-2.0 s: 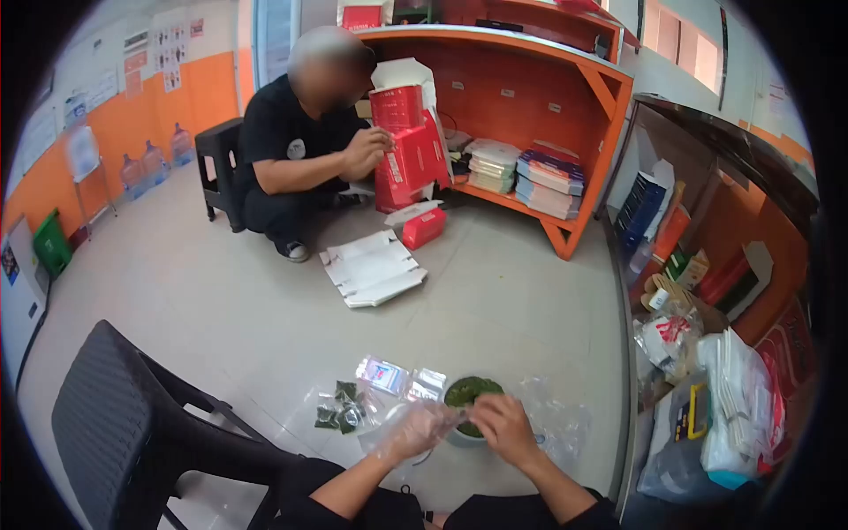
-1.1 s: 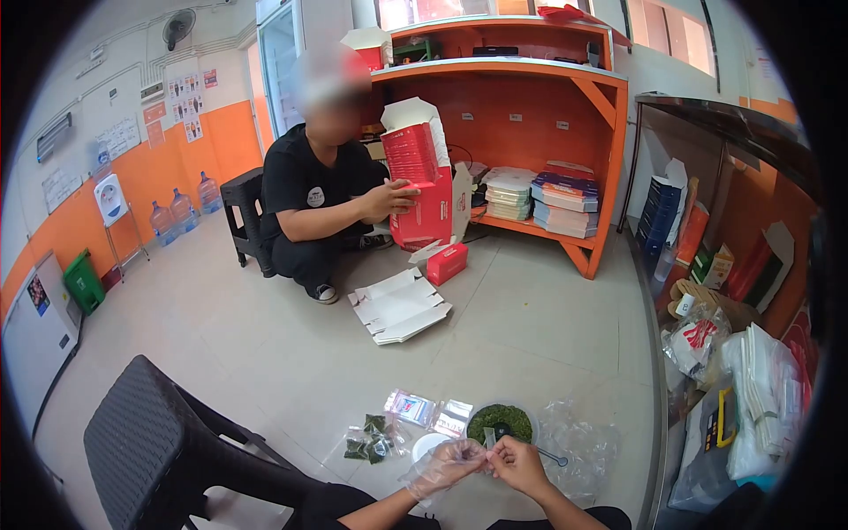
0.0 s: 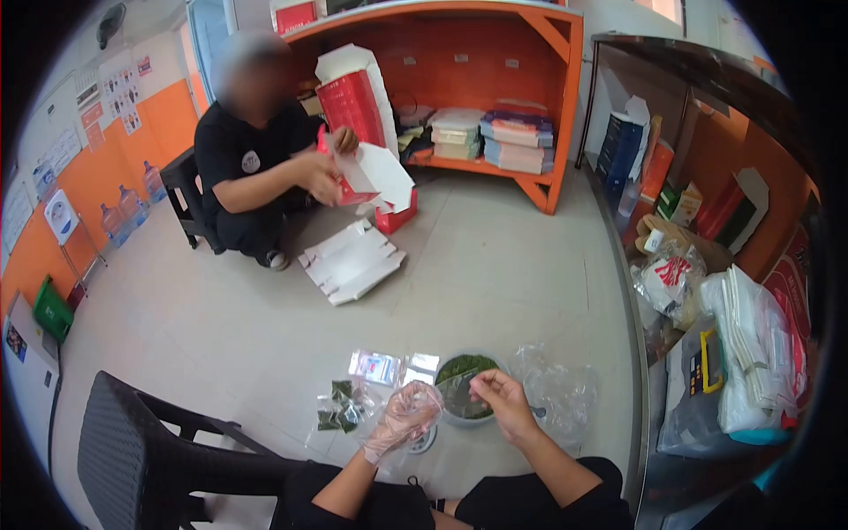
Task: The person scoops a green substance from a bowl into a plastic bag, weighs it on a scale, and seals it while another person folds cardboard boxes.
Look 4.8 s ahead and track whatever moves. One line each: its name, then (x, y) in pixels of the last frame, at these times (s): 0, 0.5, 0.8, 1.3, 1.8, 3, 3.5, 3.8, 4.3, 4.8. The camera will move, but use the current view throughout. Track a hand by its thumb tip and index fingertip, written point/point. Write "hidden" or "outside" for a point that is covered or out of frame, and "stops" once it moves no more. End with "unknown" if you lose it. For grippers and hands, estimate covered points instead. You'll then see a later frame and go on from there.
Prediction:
small clear zip bag: (457, 391) (451, 382) (423, 393) (444, 409) (421, 389) (415, 386) (411, 388) stops
black long-handled spoon: (535, 409) (535, 409) (535, 409) (535, 409) (500, 394) (485, 389) (493, 405) (496, 404) (507, 402) (510, 402)
left hand: (437, 407)/(434, 400) (420, 391)/(416, 385) (423, 392)/(420, 388) (465, 436)/(458, 380) (438, 399)/(425, 373) (437, 394)/(420, 365) (429, 390)/(414, 364) (430, 392)/(410, 362) (430, 393)/(416, 365) (432, 395)/(418, 372)
right hand: (476, 383)/(473, 382) (472, 391)/(467, 400) (451, 401)/(465, 391) (464, 408)/(473, 405) (529, 407)/(541, 401) (511, 398)/(510, 394) (522, 401)/(513, 406) (528, 400)/(519, 404) (539, 403)/(533, 405) (539, 403)/(533, 407)

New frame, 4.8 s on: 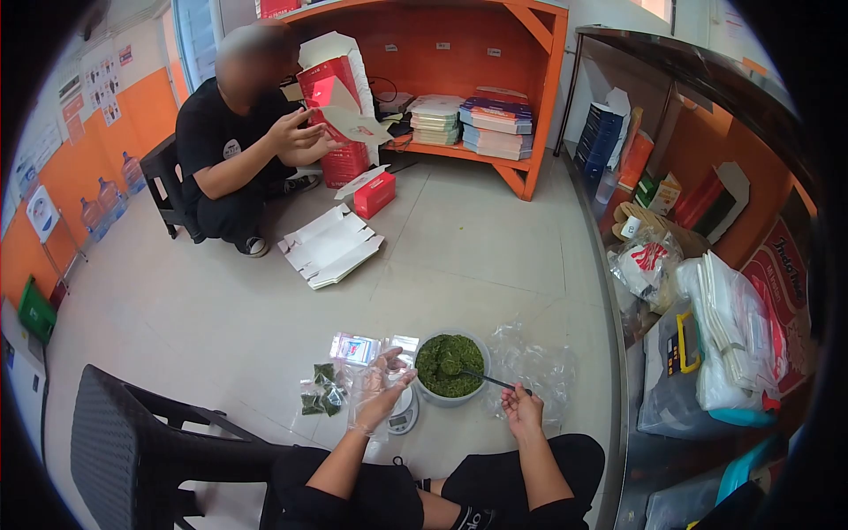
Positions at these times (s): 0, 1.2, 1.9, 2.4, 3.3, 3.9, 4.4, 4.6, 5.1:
small clear zip bag: (396, 372) (455, 353) (449, 344) (435, 341) (460, 352) (456, 354) (450, 357) (423, 374) (388, 394)
black long-handled spoon: (490, 379) (496, 361) (490, 356) (510, 343) hidden hidden hidden hidden (487, 379)
left hand: (414, 374)/(399, 352) (468, 363)/(462, 332) (467, 352)/(454, 326) (454, 344)/(440, 320) (473, 359)/(460, 325) (364, 362)/(317, 332) (313, 352)/(283, 343) (305, 350)/(277, 342) (310, 351)/(287, 343)
right hand: (519, 382)/(513, 386) (508, 364)/(509, 363) (513, 370)/(513, 364) (555, 356)/(541, 356) (474, 359)/(482, 354) (475, 351)/(477, 349) (462, 360)/(465, 359) (429, 376)/(433, 377) (418, 414)/(422, 414)

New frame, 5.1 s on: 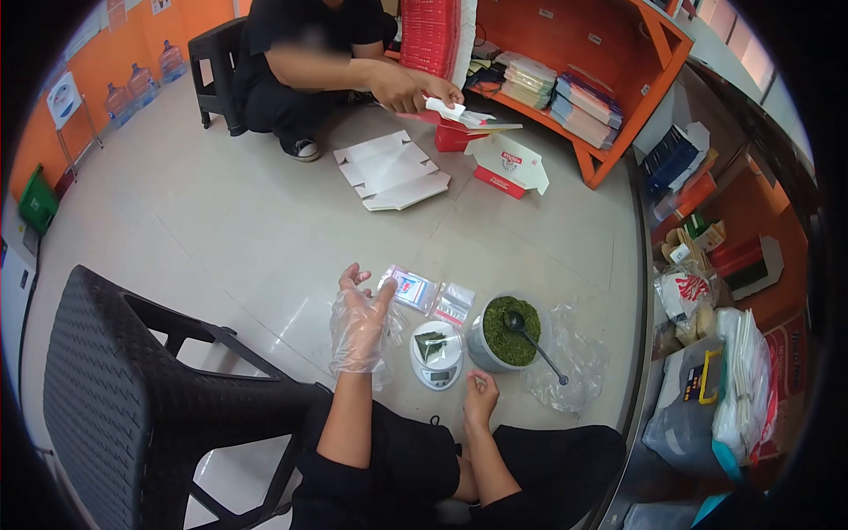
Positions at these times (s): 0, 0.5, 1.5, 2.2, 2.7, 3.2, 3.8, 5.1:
small clear zip bag: (435, 344) (435, 344) (437, 346) (465, 340) (505, 343) (509, 336) (494, 339) (497, 347)
left hand: (394, 285)/(356, 267) (394, 284)/(357, 269) (393, 282)/(357, 271) (435, 296)/(426, 274) (503, 334)/(503, 328) (504, 330)/(503, 325) (496, 322)/(494, 323) (500, 337)/(498, 333)
right hand: (469, 374)/(471, 374) (478, 383)/(473, 384) (460, 352)/(459, 354) (494, 340)/(494, 338) (531, 328)/(530, 326) (527, 327)/(528, 327) (513, 333)/(514, 331) (509, 337)/(511, 335)

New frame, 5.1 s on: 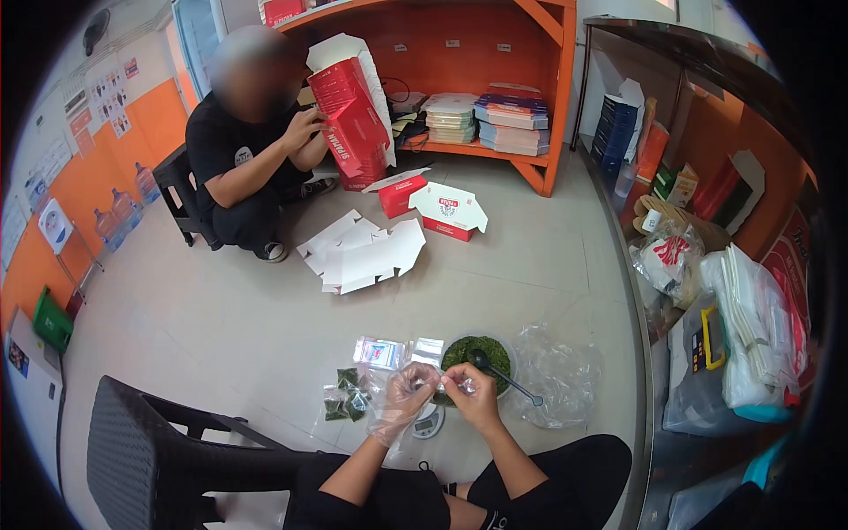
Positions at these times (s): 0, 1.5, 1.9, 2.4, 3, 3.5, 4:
small clear zip bag: (441, 390) (412, 409) (352, 390) hidden hidden hidden hidden
small clear zip bag: hidden hidden hidden (421, 353) (385, 357) (442, 397) (462, 376)
left hand: (438, 380)/(436, 377) (411, 394)/(415, 396) (259, 363)/(264, 361) (270, 352)/(276, 352) (382, 366)/(368, 349) (436, 402)/(435, 395) (459, 399)/(448, 386)
right hand: (444, 379)/(447, 376) (433, 411)/(442, 416) (367, 393)/(374, 398) (421, 363)/(420, 355) (404, 345)/(407, 347) (463, 395)/(465, 380) (463, 395)/(471, 396)

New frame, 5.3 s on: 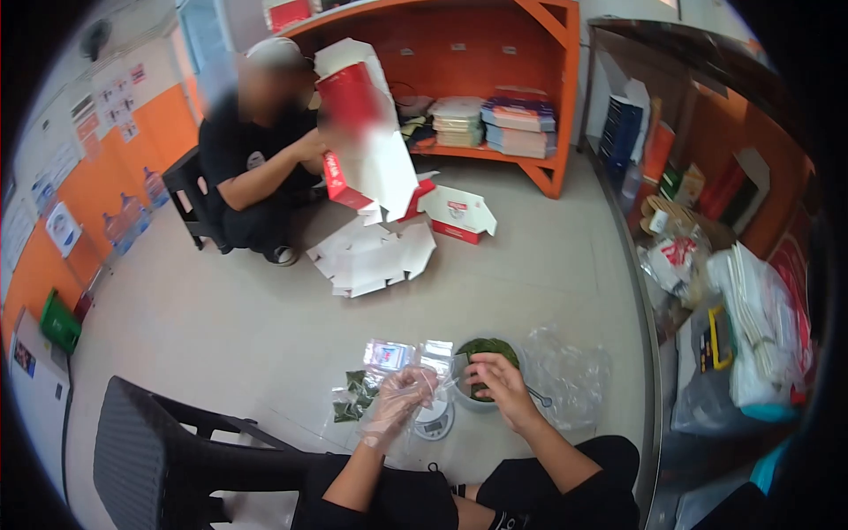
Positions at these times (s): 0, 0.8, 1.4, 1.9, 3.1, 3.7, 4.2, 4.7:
small clear zip bag: (452, 379) (429, 392) (458, 399) (434, 381) (422, 375) (421, 377) (431, 373) (435, 372)
black long-handled spoon: (534, 392) (534, 392) (534, 392) (514, 376) (509, 385) (519, 388) (526, 379) (533, 373)
left hand: (431, 386)/(430, 381) (421, 381)/(416, 383) (471, 425)/(468, 381) (451, 391)/(439, 359) (438, 384)/(426, 354) (436, 381)/(422, 360) (450, 375)/(434, 354) (450, 377)/(441, 353)
right hand: (479, 368)/(475, 363) (476, 380)/(484, 372) (473, 399)/(483, 396) (529, 386)/(540, 381) (526, 387)/(519, 387) (539, 387)/(530, 388) (552, 382)/(545, 382) (560, 376)/(552, 379)

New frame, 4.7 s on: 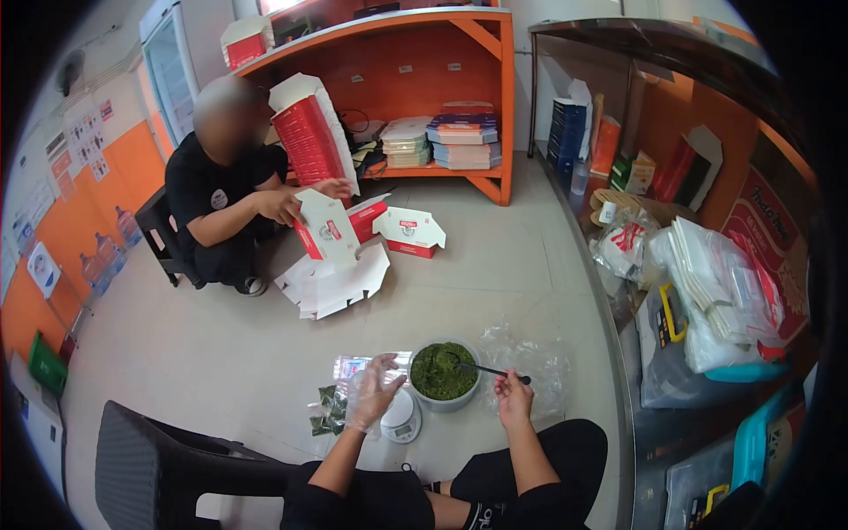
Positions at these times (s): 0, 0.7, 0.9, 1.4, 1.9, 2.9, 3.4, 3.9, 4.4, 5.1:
small clear zip bag: (390, 375) (442, 355) (444, 355) (441, 352) (440, 349) (444, 357) (446, 353) (451, 360) (413, 381) (389, 408)
black long-handled spoon: (488, 370) (485, 329) (469, 335) (463, 354) (465, 354) (479, 365) (446, 375) stops
left hand: (404, 378)/(393, 358) (455, 362)/(448, 337) (457, 357)/(441, 331) (455, 351)/(439, 325) (457, 348)/(445, 330) (451, 353)/(449, 337) (456, 362)/(432, 330) (337, 379)/(296, 363) (307, 368)/(282, 364) (314, 368)/(293, 364)
right hand: (513, 369)/(505, 373) (503, 313)/(497, 323) (473, 326)/(475, 328) (468, 375)/(471, 362) (471, 379)/(475, 364) (469, 363)/(477, 355) (461, 357)/(462, 353) (466, 356)/(466, 353) (415, 383)/(417, 382) (428, 436)/(433, 437)

